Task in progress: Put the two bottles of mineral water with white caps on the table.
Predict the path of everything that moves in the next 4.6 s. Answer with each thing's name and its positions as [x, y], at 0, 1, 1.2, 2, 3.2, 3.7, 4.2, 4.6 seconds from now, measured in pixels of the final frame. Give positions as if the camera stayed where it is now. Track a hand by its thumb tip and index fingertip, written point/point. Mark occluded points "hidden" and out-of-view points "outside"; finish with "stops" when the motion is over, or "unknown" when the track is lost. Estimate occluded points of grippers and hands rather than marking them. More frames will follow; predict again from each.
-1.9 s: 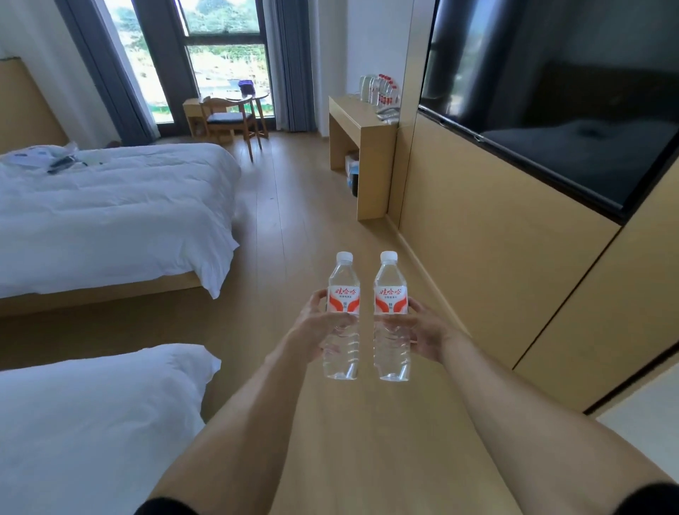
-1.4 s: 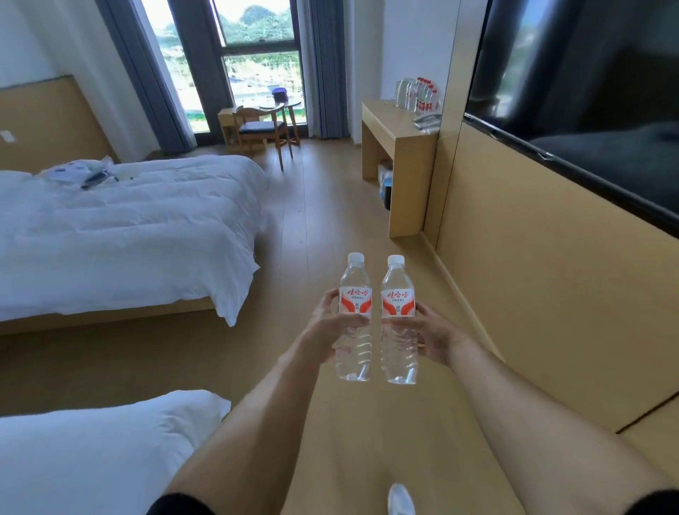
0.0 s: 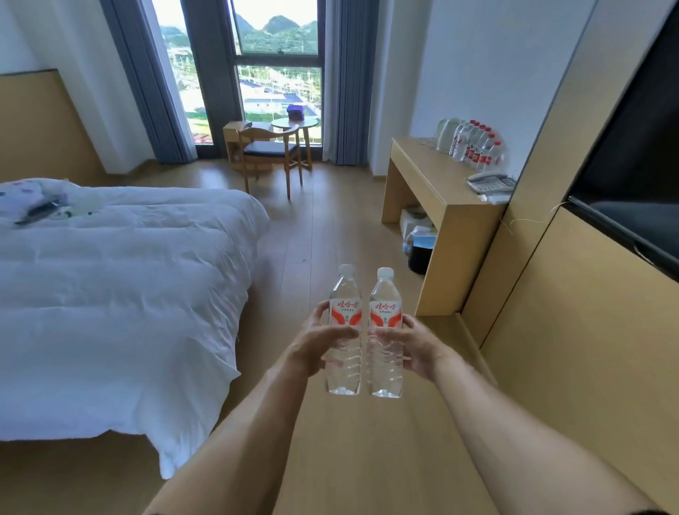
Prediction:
white-capped water bottle with red and white label: [344, 331] [335, 203] [331, 192] [332, 164] [370, 132] [405, 133] [439, 134] [452, 140]
white-capped water bottle with red and white label: [385, 333] [358, 206] [351, 194] [345, 166] [380, 136] [413, 137] [446, 142] [458, 148]
left hand: [361, 334]/[341, 304] [344, 202]/[332, 194] [338, 191]/[329, 183] [336, 163]/[332, 157] [373, 133]/[376, 129] [410, 127]/[411, 131] [440, 131]/[444, 135] [449, 143]/[459, 136]
right hand: [373, 334]/[382, 318] [351, 204]/[355, 204] [344, 191]/[349, 192] [340, 163]/[346, 165] [376, 134]/[382, 136] [408, 134]/[416, 136] [439, 143]/[449, 141] [451, 149]/[464, 147]

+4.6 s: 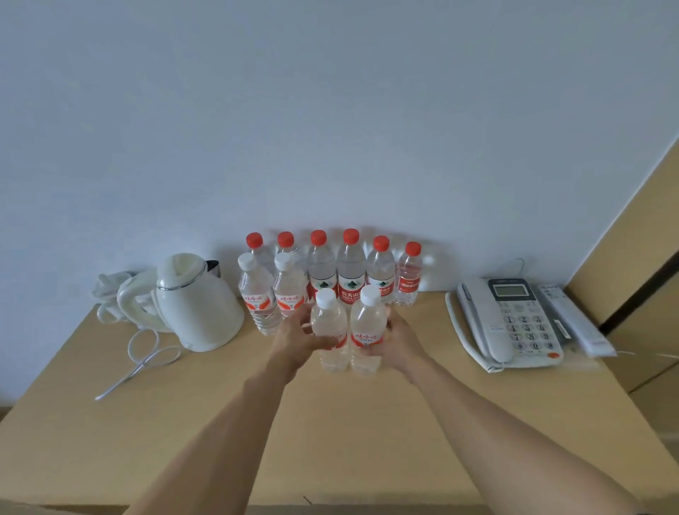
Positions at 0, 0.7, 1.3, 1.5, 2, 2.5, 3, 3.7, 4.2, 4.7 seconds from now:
white-capped water bottle with red and white label: [331, 332] [331, 328] [325, 302] stops
white-capped water bottle with red and white label: [367, 331] [366, 327] [368, 327] [368, 326] [367, 326] [355, 300] stops
left hand: [337, 348]/[327, 310] [336, 309]/[333, 277] [329, 271]/[325, 250] [327, 266]/[323, 245] [325, 269]/[322, 247] [324, 268]/[320, 248] [325, 266]/[322, 245] [324, 269]/[320, 247] [328, 256]/[321, 238] [401, 208]/[399, 200]
right hand: [357, 353]/[367, 316] [355, 327]/[363, 287] [354, 328]/[369, 292] [355, 327]/[369, 292] [361, 321]/[366, 290] [351, 293]/[358, 268] [349, 290]/[358, 263] [347, 293]/[355, 261] [388, 284]/[381, 258] [445, 277]/[461, 263]

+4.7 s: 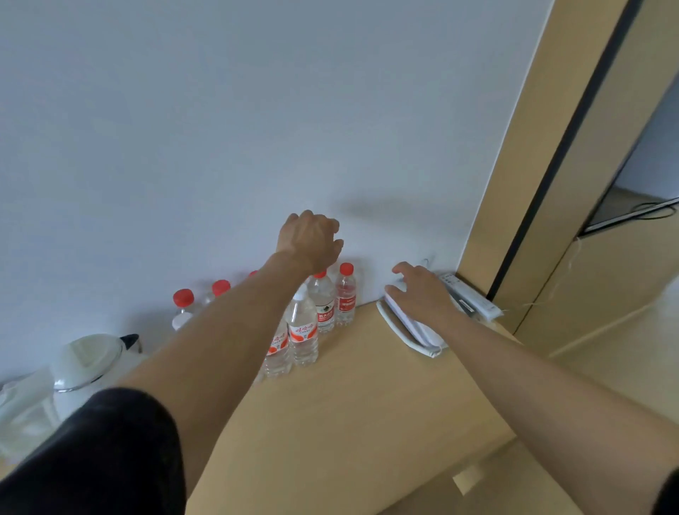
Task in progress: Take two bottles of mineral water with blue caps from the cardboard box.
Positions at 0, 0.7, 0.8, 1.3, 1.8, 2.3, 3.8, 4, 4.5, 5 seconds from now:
left hand: [338, 234]/[331, 227] [662, 319]/[638, 304] outside outside outside outside outside outside outside outside
right hand: [388, 285]/[394, 271] outside outside outside outside outside outside outside outside outside

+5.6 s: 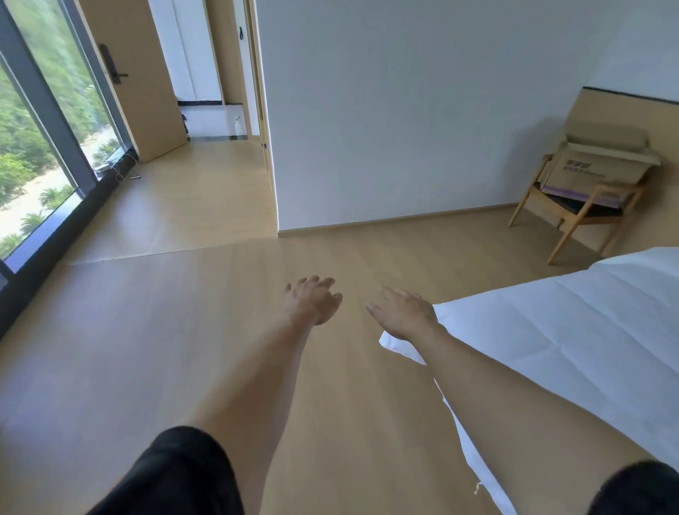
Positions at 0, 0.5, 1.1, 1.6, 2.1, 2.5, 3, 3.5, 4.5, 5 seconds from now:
left hand: [337, 292]/[331, 280] [345, 230]/[342, 224] [371, 188]/[368, 186] [409, 164]/[411, 164] [455, 162]/[459, 163] [495, 156]/[498, 158] [547, 161]/[551, 163] [590, 155]/[591, 158] [622, 135]/[621, 136] [612, 133]/[609, 133]
right hand: [370, 302]/[381, 287] [367, 240]/[377, 239] [385, 196]/[393, 198] [421, 172]/[432, 176] [464, 166]/[477, 171] [508, 162]/[519, 167] [558, 167]/[569, 173] [602, 155]/[612, 161] [642, 138]/[647, 141] [631, 135]/[636, 135]

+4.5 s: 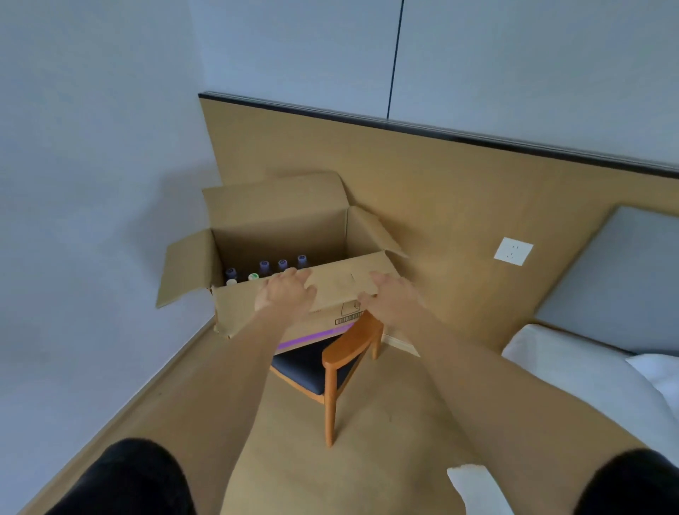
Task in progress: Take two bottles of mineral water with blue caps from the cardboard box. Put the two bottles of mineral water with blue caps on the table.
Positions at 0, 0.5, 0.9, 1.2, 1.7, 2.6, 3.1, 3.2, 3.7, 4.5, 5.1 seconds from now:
blue-capped Ganten water bottle: [283, 268] [283, 268] [283, 268] [283, 268] [283, 268] [290, 278] [293, 275] [295, 273] [300, 251] [287, 222] [267, 219]
blue-capped Ganten water bottle: [302, 263] [302, 263] [302, 263] [302, 263] [302, 263] [305, 272] [309, 272] [312, 270] [322, 252] [312, 219] [291, 219]
left hand: [311, 283]/[308, 271] [290, 234]/[286, 226] [284, 229]/[280, 224] [281, 242]/[275, 238] [284, 256]/[276, 251] [289, 282]/[284, 273] [297, 277]/[287, 271] [299, 274]/[289, 269] [304, 250]/[296, 245] [293, 200]/[286, 214] [271, 199]/[260, 212]
right hand: [359, 292]/[369, 278] [327, 238]/[334, 226] [320, 228]/[326, 220] [315, 244]/[317, 235] [311, 261]/[313, 253] [306, 280]/[307, 266] [311, 279]/[309, 268] [312, 277]/[311, 265] [322, 253]/[320, 244] [304, 200]/[300, 214] [277, 200]/[273, 216]

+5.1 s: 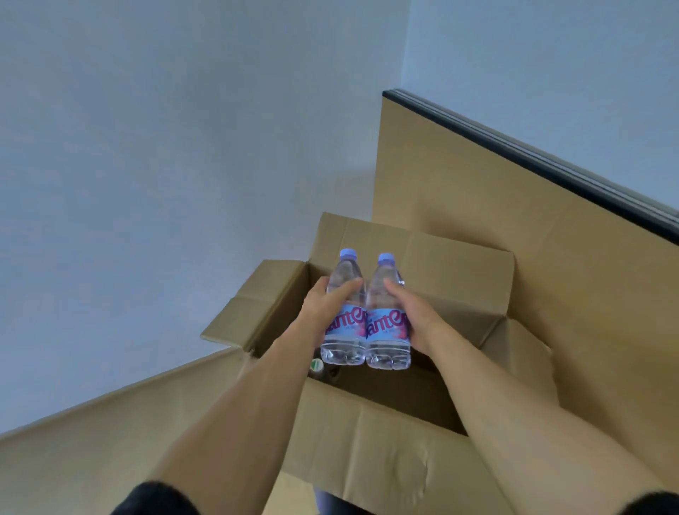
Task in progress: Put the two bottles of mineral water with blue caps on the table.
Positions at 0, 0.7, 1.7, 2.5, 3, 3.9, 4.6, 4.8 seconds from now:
blue-capped Ganten water bottle: [345, 309] [120, 427] hidden hidden hidden hidden hidden hidden
blue-capped Ganten water bottle: [387, 313] [185, 388] outside hidden hidden hidden hidden hidden
left hand: [364, 284]/[348, 286] [118, 384]/[112, 396] unknown
right hand: [377, 282]/[367, 296] [139, 368]/[150, 390] unknown

